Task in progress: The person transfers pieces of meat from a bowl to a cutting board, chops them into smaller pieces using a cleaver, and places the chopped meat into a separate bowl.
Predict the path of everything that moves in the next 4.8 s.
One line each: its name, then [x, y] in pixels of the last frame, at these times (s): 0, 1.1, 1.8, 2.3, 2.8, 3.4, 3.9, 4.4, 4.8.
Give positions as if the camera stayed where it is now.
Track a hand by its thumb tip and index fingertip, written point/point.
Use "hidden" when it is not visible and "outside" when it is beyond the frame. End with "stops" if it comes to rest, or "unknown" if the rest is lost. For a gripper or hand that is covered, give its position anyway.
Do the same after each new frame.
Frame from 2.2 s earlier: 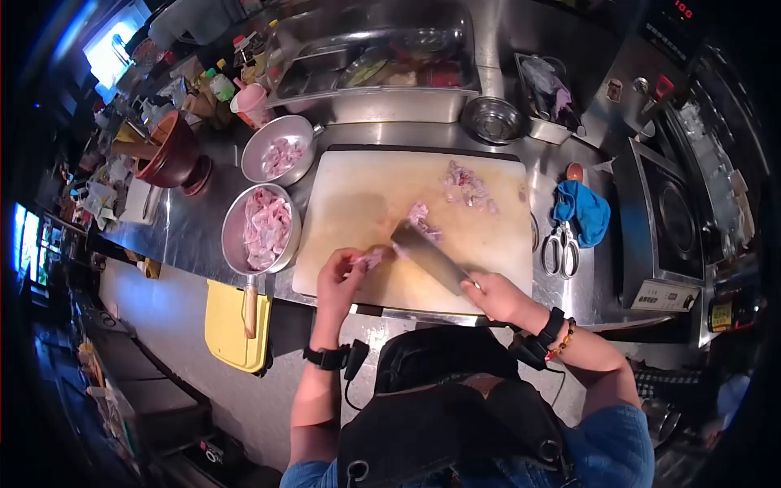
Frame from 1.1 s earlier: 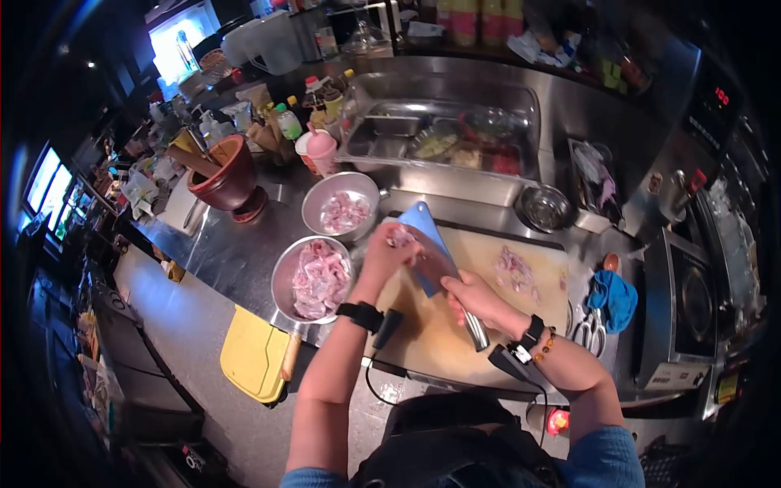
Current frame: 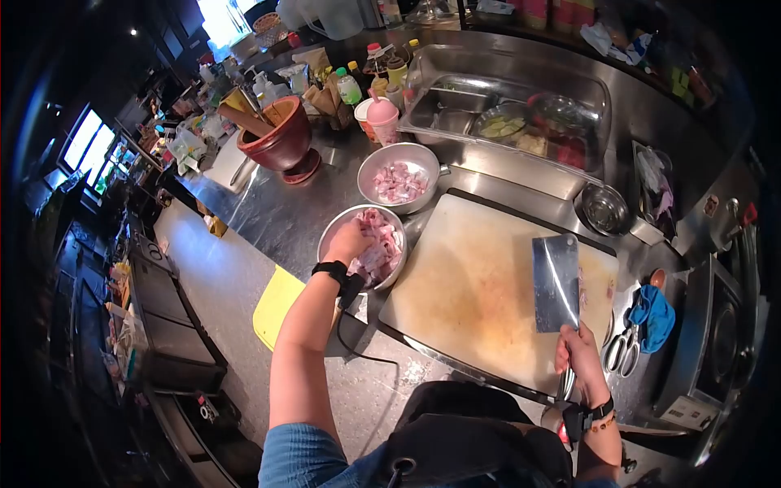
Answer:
steel cleaver: [558, 293] [555, 317] [601, 337] [583, 325] [535, 283] [533, 275] [525, 277] [571, 285] [586, 299]
long raw meat piece: hidden [346, 201] [481, 282] [517, 298] [518, 303] [517, 301] [514, 302] [498, 299] [520, 316]
left hand: [375, 240]/[361, 229] [326, 185]/[322, 187] [531, 283]/[517, 281] [503, 315]/[503, 292] [502, 324]/[504, 302] [498, 325]/[504, 300] [492, 326]/[497, 306] [486, 315]/[486, 296] [501, 330]/[509, 309]
right hand: [564, 326]/[563, 335] [558, 354]/[558, 360] [598, 372]/[595, 377] [587, 360]/[580, 366] [552, 318]/[555, 316] [551, 309]/[554, 310] [538, 307]/[542, 305] [572, 321]/[567, 328] [592, 341]/[586, 345]

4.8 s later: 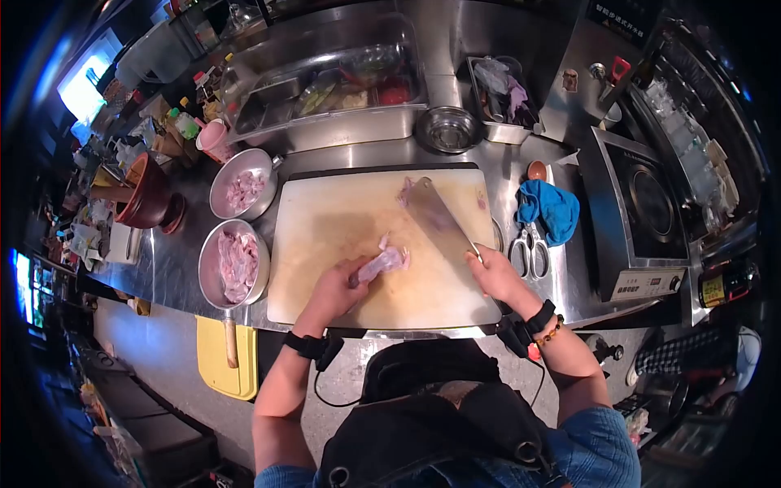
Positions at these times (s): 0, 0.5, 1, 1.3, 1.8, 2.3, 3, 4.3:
steel cleaver: [442, 220] [361, 233] [345, 231] [378, 222] [377, 226] [389, 260] [421, 229] [384, 256]
long raw meat piece: [381, 264] [369, 273] [364, 278] [360, 282] [372, 295] [363, 295] [364, 249] [342, 275]
left hand: [366, 284]/[367, 261] [352, 299]/[348, 279] [349, 305]/[348, 286] [347, 308]/[342, 291] [366, 320]/[357, 306] [351, 323]/[341, 308] [355, 286]/[340, 253] [326, 292]/[326, 288]
right hand: [468, 257]/[467, 263] [399, 253]/[403, 251] [373, 249]/[384, 251] [405, 248]/[411, 246] [405, 264]/[411, 260] [417, 282]/[421, 279] [445, 261]/[448, 260] [418, 276]/[420, 268]

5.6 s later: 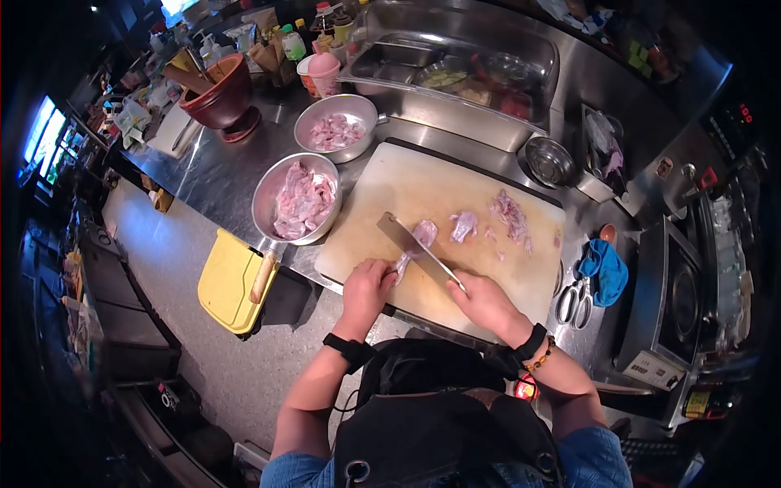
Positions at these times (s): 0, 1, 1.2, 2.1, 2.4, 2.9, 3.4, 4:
steel cleaver: [421, 253] [400, 257] [429, 275] [552, 282] [513, 277] [488, 269] [448, 249] [423, 242]
long raw meat piece: [417, 242] [417, 240] [421, 238] [434, 238] [431, 252] [415, 238] [408, 264] [398, 271]
left hand: [392, 276]/[390, 266] [412, 289]/[397, 270] [421, 299]/[409, 277] [444, 232]/[439, 216] [426, 248]/[420, 240] [412, 240]/[411, 229] [400, 286]/[401, 274] [379, 272]/[381, 268]
right hand: [451, 285]/[456, 287] [432, 284]/[440, 284] [462, 304]/[467, 302] [554, 322]/[547, 329] [527, 320]/[522, 325] [504, 313]/[499, 317] [471, 278]/[476, 279] [446, 270]/[452, 267]

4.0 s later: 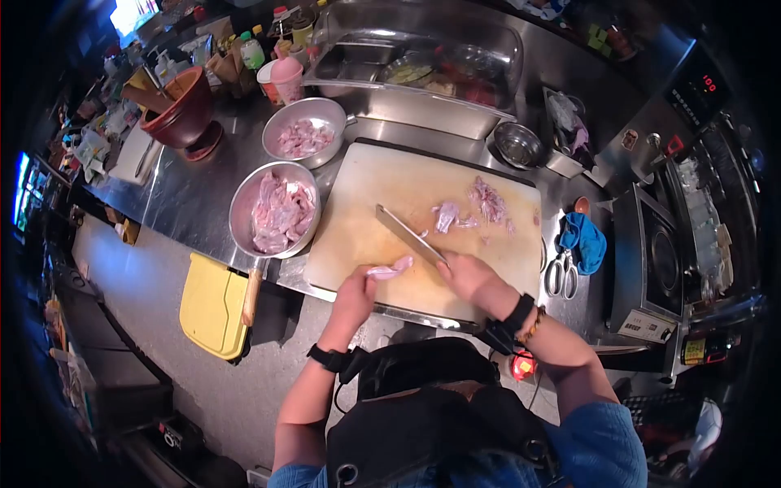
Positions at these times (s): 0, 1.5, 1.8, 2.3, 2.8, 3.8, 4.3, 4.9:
steel cleaver: [411, 237] [453, 241] [421, 191] [417, 251] [485, 261] [462, 219] [516, 243] [500, 257]
long raw meat piece: [389, 270] [405, 244] [404, 253] [403, 257] [425, 245] [318, 123] hidden hidden
raw meat chunk: [447, 216] [447, 216] [447, 216] [447, 216] [447, 216] [450, 217] [451, 217] [438, 258]
left hand: [371, 273]/[372, 269] [398, 260]/[394, 258] [401, 277]/[385, 268] [393, 278]/[386, 270] [423, 257]/[409, 234] [312, 104]/[321, 111] [446, 223]/[441, 206] [431, 269]/[434, 255]
right hand: [439, 261]/[443, 258] [475, 278]/[473, 287] [460, 238]/[459, 238] [447, 277]/[452, 275] [501, 293]/[503, 308] [483, 263]/[481, 277] [526, 284]/[519, 295] [517, 294]/[516, 307]

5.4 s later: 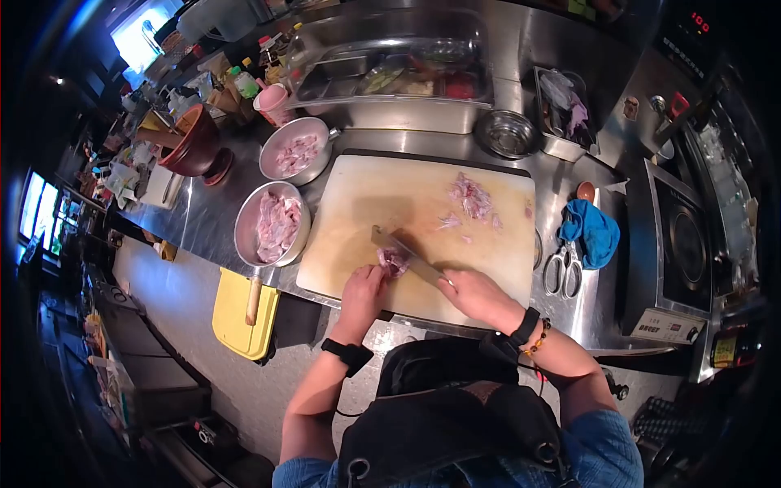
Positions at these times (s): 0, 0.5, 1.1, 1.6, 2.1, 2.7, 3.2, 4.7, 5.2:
steel cleaver: [410, 257] [415, 249] [386, 233] [355, 195] [402, 254] [427, 247] [438, 276] [435, 282] [451, 294]
left hand: [384, 281]/[384, 278] [392, 287]/[385, 281] [389, 273]/[378, 266] [392, 280]/[385, 273] [386, 283]/[381, 281] [385, 271]/[381, 268] [399, 276]/[394, 267] [285, 153]/[283, 151] [403, 150]/[403, 146]
right hand: [441, 282]/[449, 284] [443, 274]/[451, 277] [419, 267]/[429, 271] [396, 233]/[404, 233] [433, 280]/[444, 277] [453, 279]/[455, 286] [464, 307]/[467, 316] [458, 314]/[463, 318] [467, 332]/[471, 334]

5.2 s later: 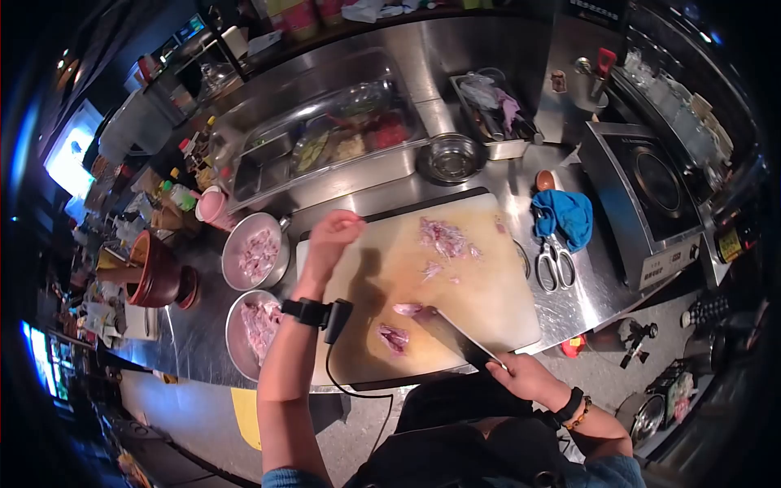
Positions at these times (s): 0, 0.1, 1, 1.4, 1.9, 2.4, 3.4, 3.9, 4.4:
steel cleaver: [461, 339] [477, 333] [446, 346] [439, 337] [439, 339] [438, 340] [420, 333] [411, 339] [411, 340]
raw meat chunk: [393, 338] [393, 338] [392, 339] [395, 337] [394, 337] [395, 337] [378, 332] [377, 342] [375, 345]
left hand: [360, 224]/[359, 220] [407, 229]/[405, 225] [384, 347]/[378, 336] [383, 344]/[379, 336] [382, 348]/[379, 333] [388, 343]/[383, 330] [374, 342]/[371, 339] [369, 346]/[366, 344] [357, 366]/[355, 363]
right hand: [491, 367]/[495, 366] [504, 365]/[507, 364] [482, 362]/[489, 368] [475, 353]/[484, 360] [475, 356]/[482, 361] [476, 360]/[483, 362] [461, 356]/[468, 362] [447, 355]/[457, 356] [447, 355]/[458, 355]

